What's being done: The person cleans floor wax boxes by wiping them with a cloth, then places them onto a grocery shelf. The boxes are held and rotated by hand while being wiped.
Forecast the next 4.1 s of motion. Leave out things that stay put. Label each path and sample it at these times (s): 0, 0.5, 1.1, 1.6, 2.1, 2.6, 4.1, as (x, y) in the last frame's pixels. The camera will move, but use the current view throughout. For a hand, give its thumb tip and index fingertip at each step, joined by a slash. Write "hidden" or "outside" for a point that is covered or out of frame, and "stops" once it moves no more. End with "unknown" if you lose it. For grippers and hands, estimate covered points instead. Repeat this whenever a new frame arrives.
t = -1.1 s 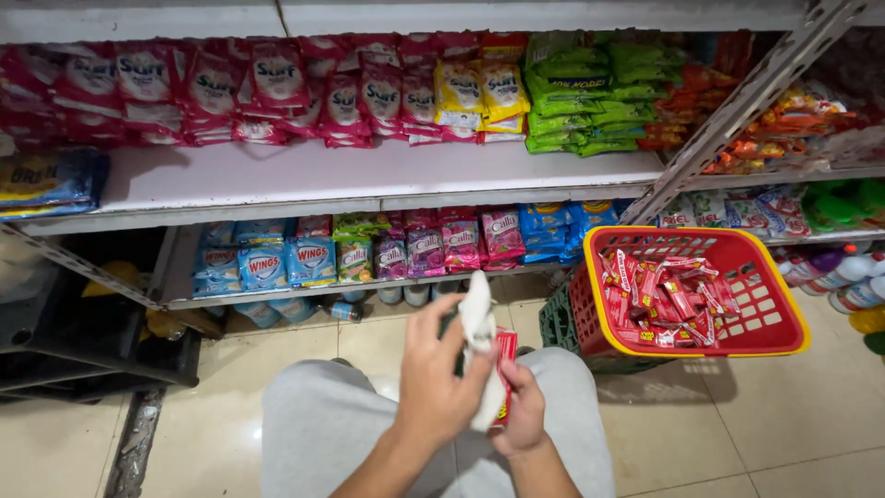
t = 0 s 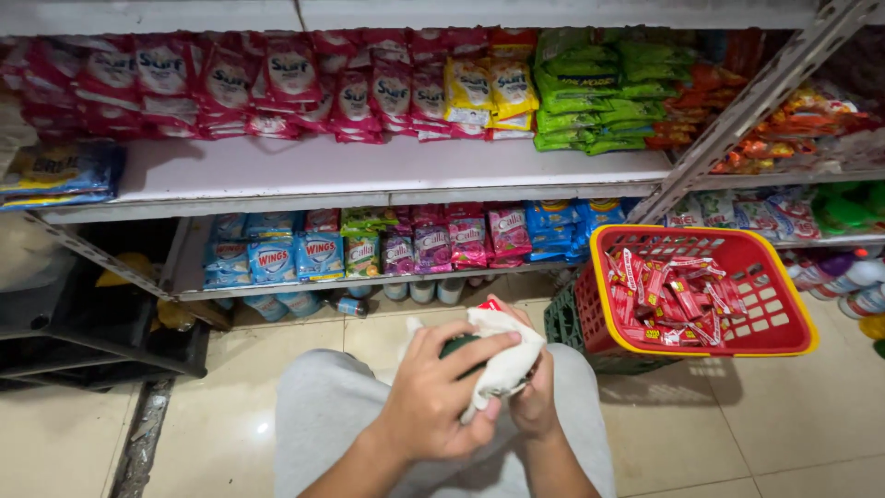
red floor wax box: (506, 339) (499, 358) (483, 370) (491, 372) (492, 367) (481, 346) hidden
white wiping cloth: (495, 357) (472, 334) (459, 348) (474, 336) (475, 339) (452, 344) (512, 363)
left hand: (493, 401)/(507, 365) (468, 364)/(476, 334) (464, 349)/(455, 333) (472, 351)/(465, 340) (476, 354)/(467, 341) (426, 322)/(455, 307) (536, 421)/(515, 356)
right hand: (530, 390)/(497, 307) (494, 377)/(489, 315) (471, 394)/(468, 337) (480, 392)/(474, 331) (474, 374)/(471, 327) (473, 356)/(467, 334) (514, 343)/(481, 323)

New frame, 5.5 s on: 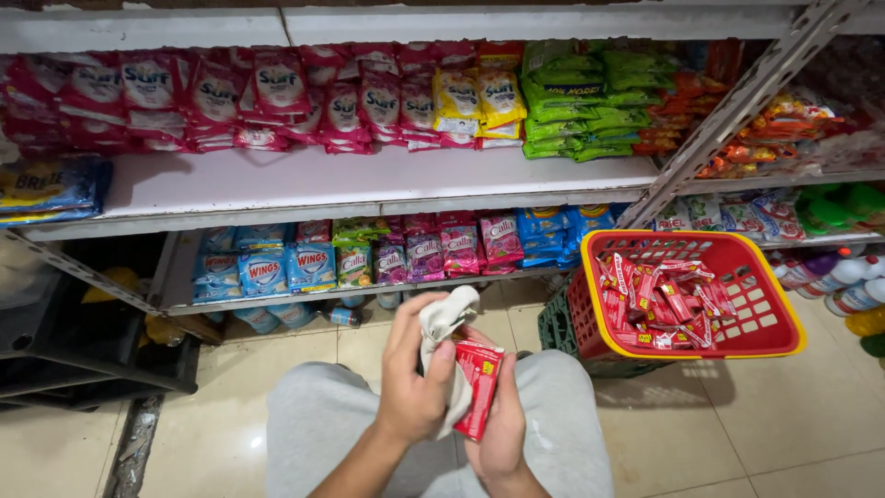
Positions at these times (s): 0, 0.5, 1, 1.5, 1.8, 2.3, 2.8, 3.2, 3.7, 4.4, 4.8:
red floor wax box: (477, 389) (481, 361) (474, 372) (487, 347) (498, 342) (483, 363) (492, 358) (479, 338) (466, 319) (452, 324) (458, 310)
white wiping cloth: (447, 346) (458, 381) (448, 350) (457, 331) (481, 338) (454, 336) (473, 354) (450, 337) (464, 351) (419, 354) (430, 333)
left hand: (448, 346)/(449, 309) (453, 364)/(465, 338) (427, 321)/(452, 308) (478, 342)/(452, 311) (498, 363)/(466, 313) (459, 339)/(449, 313) (491, 386)/(468, 345) (469, 362)/(453, 311) (471, 382)/(460, 328) (436, 357)/(402, 318) (456, 353)/(419, 307)
right hand: (515, 357)/(469, 326) (517, 335)/(504, 331) (502, 342)/(483, 338) (513, 332)/(487, 312) (516, 329)/(470, 312) (505, 323)/(479, 297) (504, 319)/(457, 311) (479, 328)/(466, 303) (487, 322)/(471, 310) (482, 326)/(482, 318) (465, 328)/(466, 302)

